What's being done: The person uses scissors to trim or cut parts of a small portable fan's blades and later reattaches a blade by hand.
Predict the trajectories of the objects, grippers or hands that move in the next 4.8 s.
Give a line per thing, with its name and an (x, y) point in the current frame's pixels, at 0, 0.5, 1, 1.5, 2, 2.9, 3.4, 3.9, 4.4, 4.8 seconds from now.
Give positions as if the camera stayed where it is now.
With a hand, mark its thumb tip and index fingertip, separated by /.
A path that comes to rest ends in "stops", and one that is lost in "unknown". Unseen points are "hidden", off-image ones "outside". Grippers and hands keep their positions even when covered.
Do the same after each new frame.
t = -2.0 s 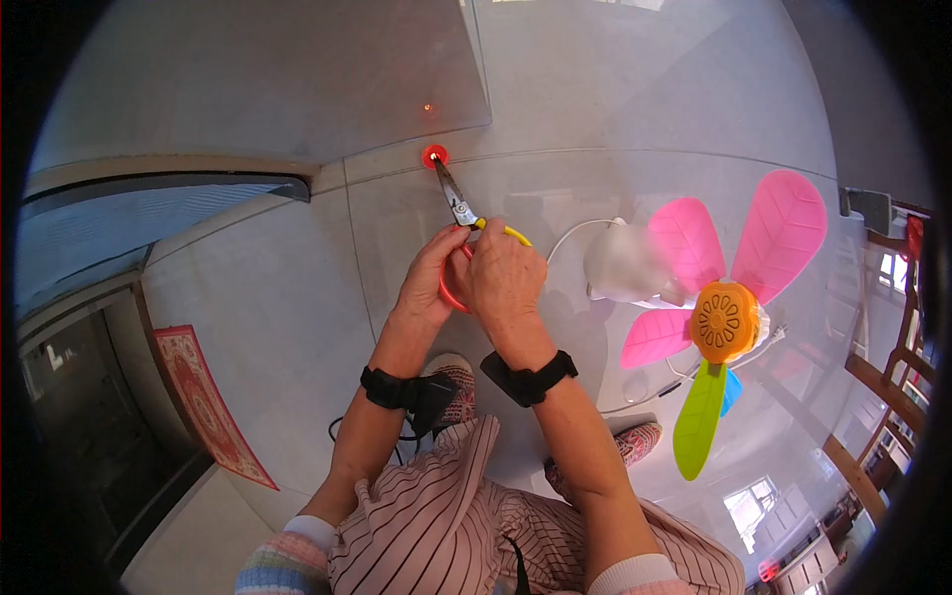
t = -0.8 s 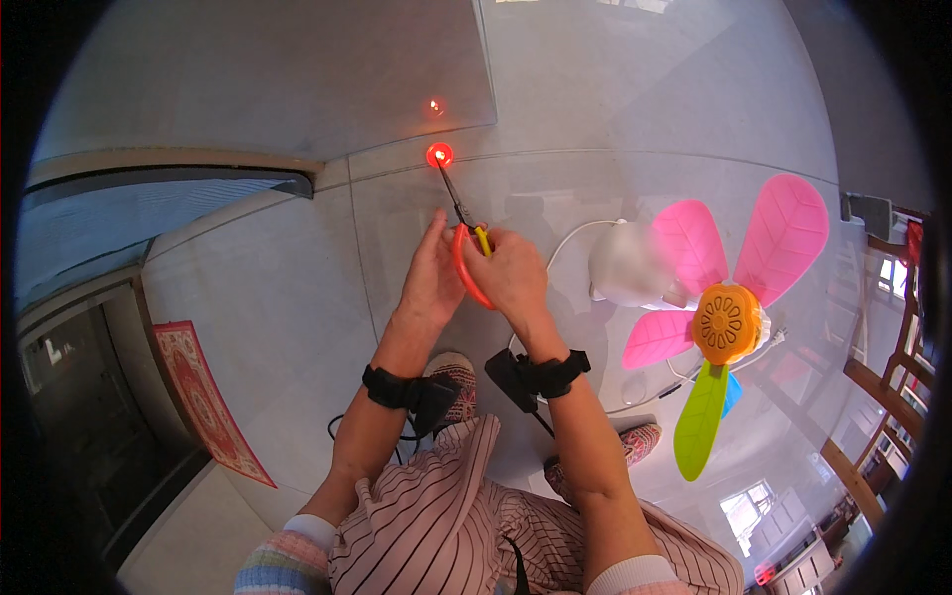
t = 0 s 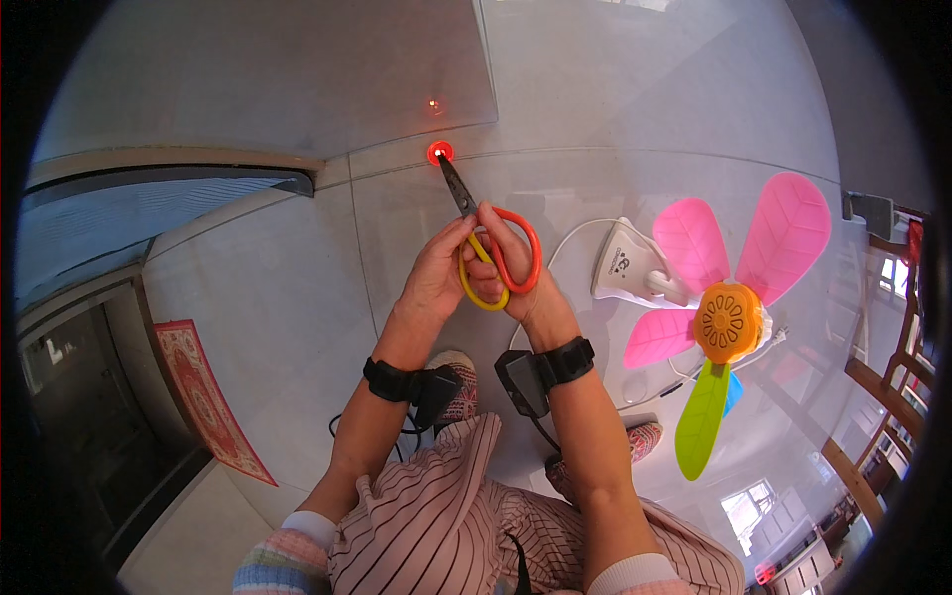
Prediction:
left hand: (460, 218)/(476, 218) (466, 215)/(471, 225) (466, 216)/(470, 223) (465, 218)/(475, 221) (462, 216)/(469, 228) (464, 216)/(473, 225) (466, 218)/(471, 225) (466, 218)/(479, 217) (462, 214)/(465, 235) (463, 213)/(468, 232)

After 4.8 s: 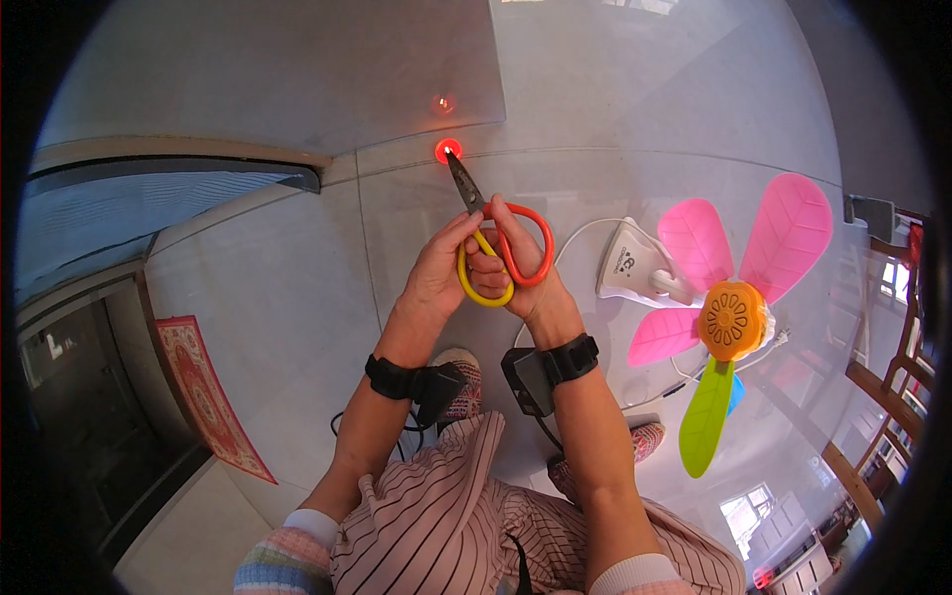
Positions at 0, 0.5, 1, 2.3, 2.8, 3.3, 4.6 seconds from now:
scissors with red and yellow handles: (483, 216) (483, 215) (483, 215) (484, 212) (481, 213) (482, 213) (799, 387)
left hand: (469, 210)/(474, 230) (470, 210)/(475, 227) (468, 211)/(471, 232) (467, 208)/(477, 223) (464, 209)/(475, 225) (465, 208)/(480, 220) (595, 280)/(605, 272)

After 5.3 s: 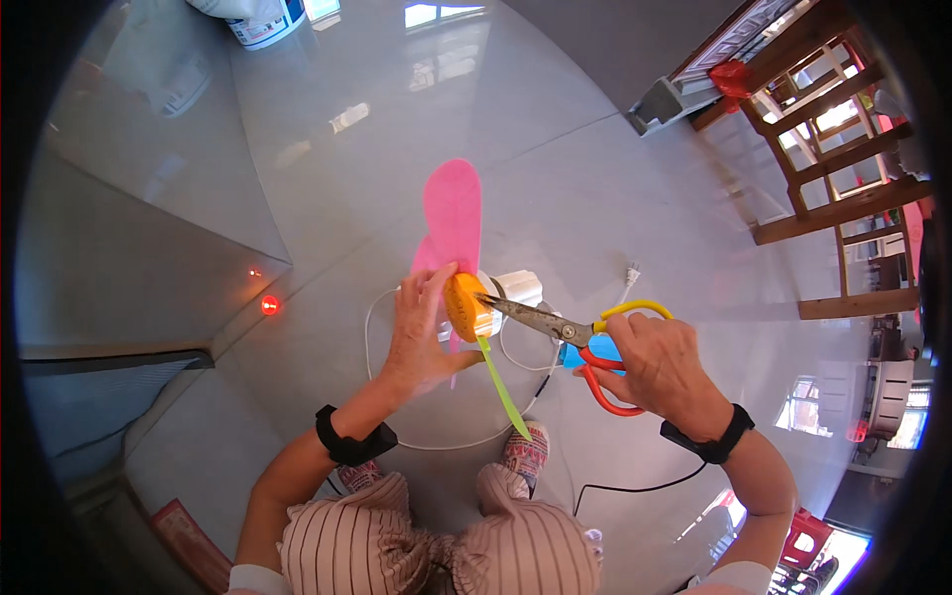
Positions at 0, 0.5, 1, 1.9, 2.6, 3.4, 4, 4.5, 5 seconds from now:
scissors with red and yellow handles: (580, 333) (576, 337) (574, 333) (573, 319) (588, 340) (575, 330) (565, 333) (566, 342) (565, 347)
left hand: (473, 349)/(456, 266) (472, 338)/(437, 276) (472, 336)/(442, 278) (473, 335)/(445, 281) (476, 336)/(460, 279) (473, 332)/(461, 276) (473, 343)/(457, 289) stops
right hand: (586, 371)/(619, 336) (582, 372)/(617, 338) (584, 361)/(619, 333) (589, 330)/(614, 309) (588, 365)/(617, 327) (578, 352)/(609, 325) (578, 356)/(598, 325) (575, 372)/(595, 336) (571, 379)/(594, 344)

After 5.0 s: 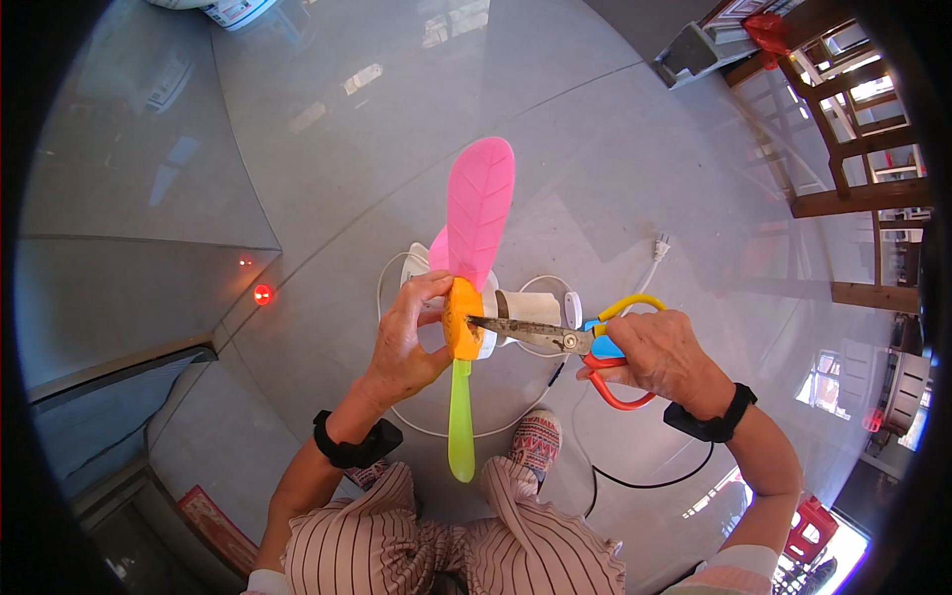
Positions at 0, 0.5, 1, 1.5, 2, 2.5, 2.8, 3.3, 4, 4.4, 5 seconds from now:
scissors with red and yellow handles: (579, 342) (579, 349) (576, 355) (584, 349) (583, 344) (583, 345) (581, 343) (578, 350) (597, 371) stops
small fan with pink and green blades: (469, 317) (469, 315) (468, 315) (468, 313) (468, 312) (470, 313) (468, 312) (467, 312) (492, 328) (490, 324) (488, 319)
left hand: (469, 339)/(451, 279) (471, 339)/(454, 279) (470, 337)/(452, 280) (472, 337)/(452, 275) (471, 336)/(453, 274) (472, 336)/(454, 276) (471, 335)/(453, 274) (472, 337)/(454, 276) (491, 353)/(476, 294) (491, 344)/(476, 288) (494, 343)/(467, 284)
right hand: (584, 380)/(613, 339) (584, 392)/(612, 349) (577, 401)/(608, 360) (583, 386)/(619, 350) (587, 375)/(627, 346) (592, 376)/(631, 344) (586, 379)/(628, 347) (581, 394)/(620, 356) (589, 407)/(630, 376) (590, 408)/(631, 384) (588, 406)/(637, 382)

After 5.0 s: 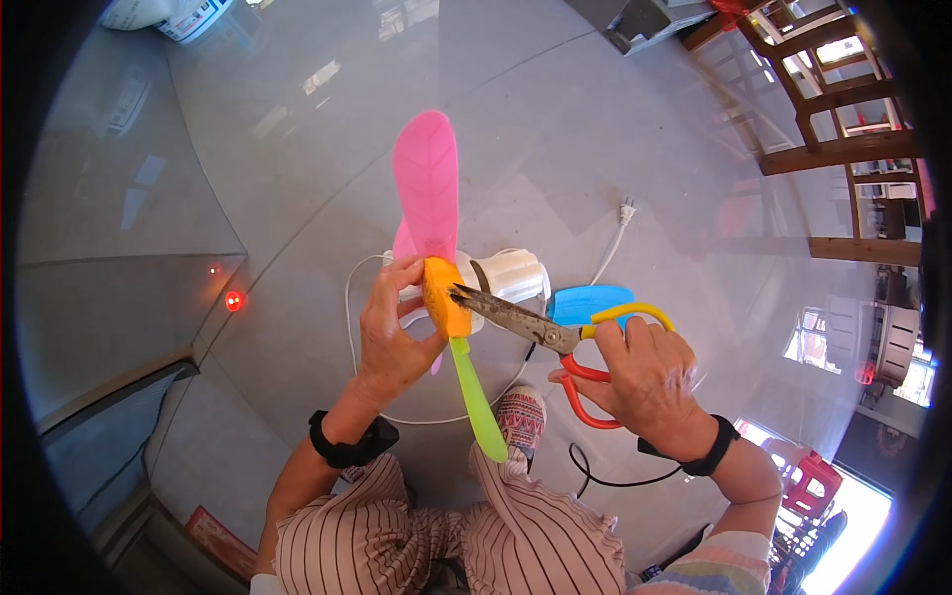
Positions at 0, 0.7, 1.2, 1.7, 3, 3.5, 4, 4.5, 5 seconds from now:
scissors with red and yellow handles: (562, 339) (568, 326) (570, 303) (564, 329) (567, 315) (581, 330) (580, 333) (571, 335) (571, 324)
left hand: (462, 320)/(427, 262) (463, 321)/(433, 266) (460, 324)/(433, 267) (462, 344)/(433, 260) (471, 349)/(451, 272) stops
right hand: (565, 376)/(612, 346) (574, 356)/(621, 326) (583, 344)/(606, 296) (572, 360)/(614, 335) (583, 360)/(604, 308) (588, 358)/(626, 328) (583, 367)/(625, 335) (579, 366)/(617, 333) (581, 354)/(619, 318)

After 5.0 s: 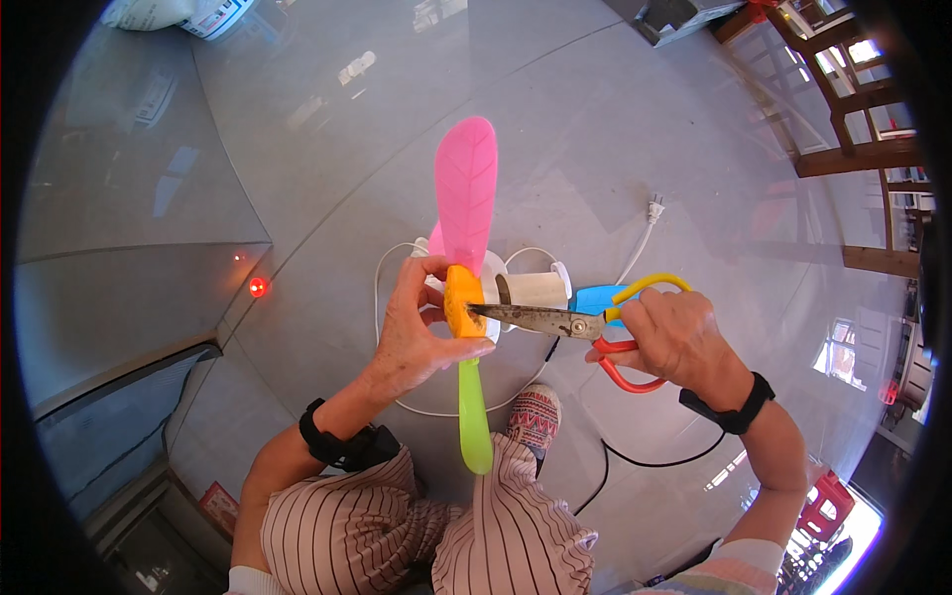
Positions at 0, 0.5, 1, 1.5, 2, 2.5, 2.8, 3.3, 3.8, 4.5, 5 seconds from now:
scissors with red and yellow handles: (588, 326) (585, 339) (578, 359) (583, 354) (579, 348) (592, 348) (590, 347) (595, 353) (598, 348) (596, 326) (594, 328)
left hand: (488, 344)/(459, 271) (488, 347)/(460, 274) (490, 347)/(460, 274) (488, 346)/(458, 271) (490, 349)/(461, 272) (493, 349)/(467, 274) (494, 345)/(466, 270) (497, 343)/(464, 272) (510, 319)/(454, 264) (495, 332)/(447, 274) (493, 335)/(447, 281)
right hand: (596, 358)/(638, 323) (590, 382)/(620, 334) (577, 405)/(618, 366) (578, 397)/(621, 356) (579, 389)/(620, 346) (584, 389)/(630, 346) (584, 388)/(631, 349) (601, 395)/(646, 353) (598, 379)/(653, 357) (604, 371)/(644, 327) (602, 370)/(646, 324)

